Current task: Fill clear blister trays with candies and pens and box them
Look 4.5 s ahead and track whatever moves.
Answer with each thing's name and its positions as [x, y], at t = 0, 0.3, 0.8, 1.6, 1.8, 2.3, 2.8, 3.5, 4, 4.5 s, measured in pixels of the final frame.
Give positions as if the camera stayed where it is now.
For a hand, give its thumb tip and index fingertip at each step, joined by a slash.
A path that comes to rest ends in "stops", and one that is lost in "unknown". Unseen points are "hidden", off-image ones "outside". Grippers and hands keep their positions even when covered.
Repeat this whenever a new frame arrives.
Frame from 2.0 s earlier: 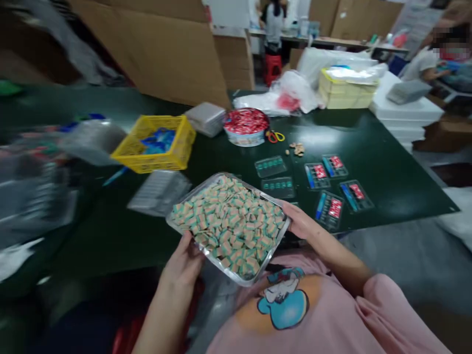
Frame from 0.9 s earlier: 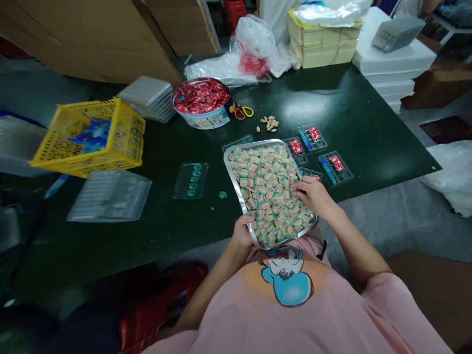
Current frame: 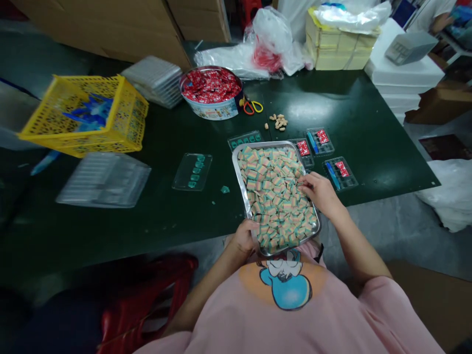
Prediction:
metal tray of tan and green packets: [277, 197] [278, 199] [279, 198] [279, 200] [279, 199] [279, 201] [281, 199] [281, 200] [280, 196] [273, 184]
left hand: [257, 227]/[274, 208] [259, 227]/[276, 207] [259, 227]/[276, 206] [261, 232]/[274, 208] [261, 233]/[274, 209] [261, 234]/[274, 210] [262, 234]/[274, 210] [261, 232]/[274, 209] [261, 231]/[274, 206] [253, 214]/[267, 192]
right hand: [301, 187]/[298, 186] [302, 192]/[300, 192] [301, 196]/[297, 195] [299, 197]/[292, 189] [299, 197]/[293, 191] [303, 200]/[302, 197] [304, 192]/[302, 189] [305, 189]/[298, 186] [302, 187]/[295, 184] [305, 179]/[300, 169]

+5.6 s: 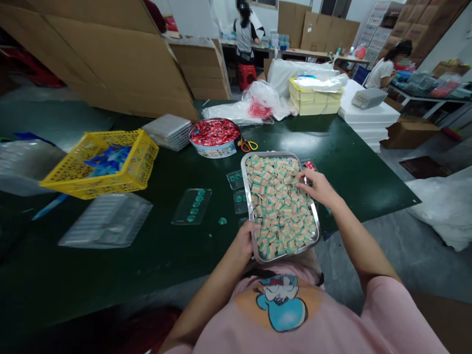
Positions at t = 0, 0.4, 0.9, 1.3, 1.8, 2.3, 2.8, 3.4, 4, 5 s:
metal tray of tan and green packets: [280, 206] [272, 201] [273, 200] [273, 200] [277, 203] [278, 206] [275, 208] stops
small tan and green packet: [296, 183] [339, 188] [340, 202] stops
left hand: [260, 228]/[273, 208] [256, 222]/[265, 206] [258, 221]/[266, 206] [258, 221]/[266, 206] [260, 224]/[268, 209] [260, 228]/[272, 212] [256, 231]/[269, 211] [256, 234]/[269, 212] [256, 237]/[267, 213] [259, 238]/[266, 215]
right hand: [296, 184]/[295, 180] [337, 188]/[335, 185] [341, 203]/[340, 201] [343, 203]/[341, 200] [343, 202]/[341, 199] [300, 198]/[297, 197] [290, 200]/[288, 197] [292, 201]/[284, 196] [291, 203]/[289, 200] [290, 205]/[288, 204]

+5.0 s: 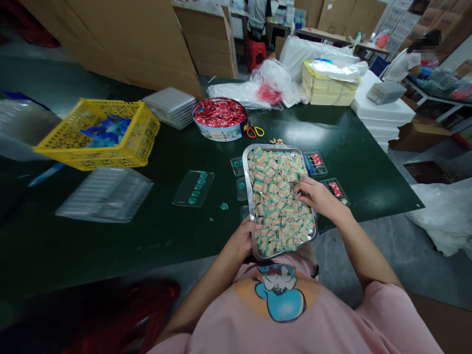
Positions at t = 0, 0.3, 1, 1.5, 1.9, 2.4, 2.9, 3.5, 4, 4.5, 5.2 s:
metal tray of tan and green packets: [279, 201] [279, 200] [281, 206] [276, 202] [272, 200] [273, 201] [274, 201] [276, 202] [267, 201] [252, 196] [254, 196]
small tan and green packet: hidden hidden hidden hidden hidden hidden hidden [294, 193] [316, 179] [324, 167] [321, 167]
left hand: [261, 228]/[270, 205] [260, 227]/[269, 206] [260, 235]/[270, 213] [254, 231]/[263, 210] [253, 225]/[262, 204] [254, 225]/[264, 203] [256, 228]/[264, 205] [257, 229]/[266, 206] [252, 223]/[259, 204] [239, 219]/[244, 203] [241, 215]/[245, 201]
right hand: [296, 197]/[294, 196] [300, 197]/[301, 196] [296, 199]/[289, 192] [297, 189]/[295, 184] [305, 184]/[305, 178] [307, 187]/[308, 183] [298, 195]/[292, 191] [295, 198]/[290, 194] [311, 187]/[310, 179] [324, 168]/[325, 168] [322, 169]/[320, 168]

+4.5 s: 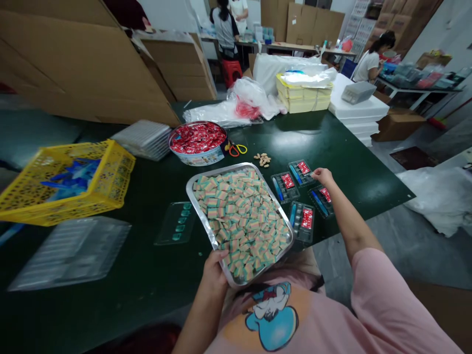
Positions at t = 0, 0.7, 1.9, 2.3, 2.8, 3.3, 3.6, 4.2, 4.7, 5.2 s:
metal tray of tan and green packets: [240, 222] [243, 221] [246, 222] [247, 227] [250, 233] [250, 235] [254, 234] stops
left hand: [228, 252]/[233, 231] [230, 247]/[234, 229] [230, 254]/[237, 231] [229, 261]/[237, 234] [231, 269]/[241, 238] [231, 272]/[241, 240] [234, 272]/[244, 239] [237, 270]/[244, 238] [240, 272]/[245, 240] [238, 273]/[243, 244]
right hand: [312, 176]/[313, 176] [311, 177]/[309, 176] [314, 179]/[312, 180] [266, 194]/[260, 191] [257, 206]/[258, 206] [257, 209]/[258, 210] [251, 207]/[244, 203] [250, 208]/[253, 206] [244, 205]/[231, 200] [244, 209]/[245, 204]

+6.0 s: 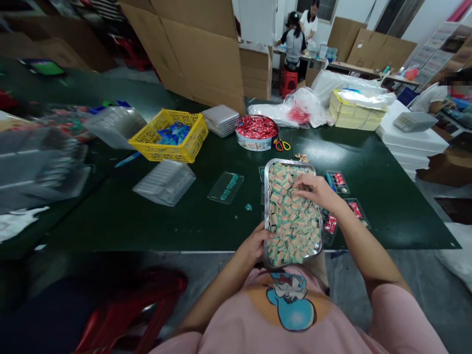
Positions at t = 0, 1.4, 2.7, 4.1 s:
metal tray of tan and green packets: [293, 212] [256, 198] [264, 197] [290, 212]
small tan and green packet: [294, 191] [324, 174] [325, 192] hidden
left hand: [272, 239]/[280, 216] [245, 219]/[251, 203] [253, 220]/[256, 205] [271, 235]/[279, 215]
right hand: [293, 193]/[293, 190] [321, 173]/[324, 173] [327, 195]/[325, 193] [296, 200]/[291, 197]

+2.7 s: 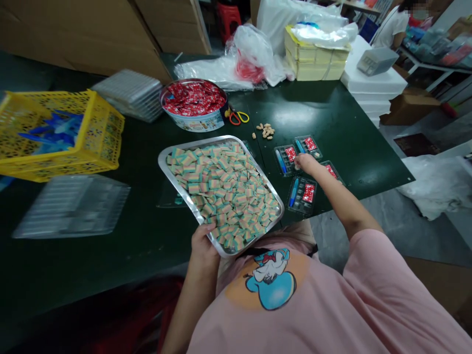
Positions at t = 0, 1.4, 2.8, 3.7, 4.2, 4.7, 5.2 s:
metal tray of tan and green packets: [223, 193] [256, 203] [257, 200] stops
small tan and green packet: [296, 164] hidden hidden [284, 173] stops
left hand: [215, 224]/[217, 204] [240, 235]/[245, 209] stops
right hand: [299, 166]/[297, 165] [260, 187]/[253, 186] [259, 187]/[260, 184] [256, 196]/[256, 195] [255, 202]/[253, 203] [252, 204]/[248, 204] [251, 197]/[249, 196]

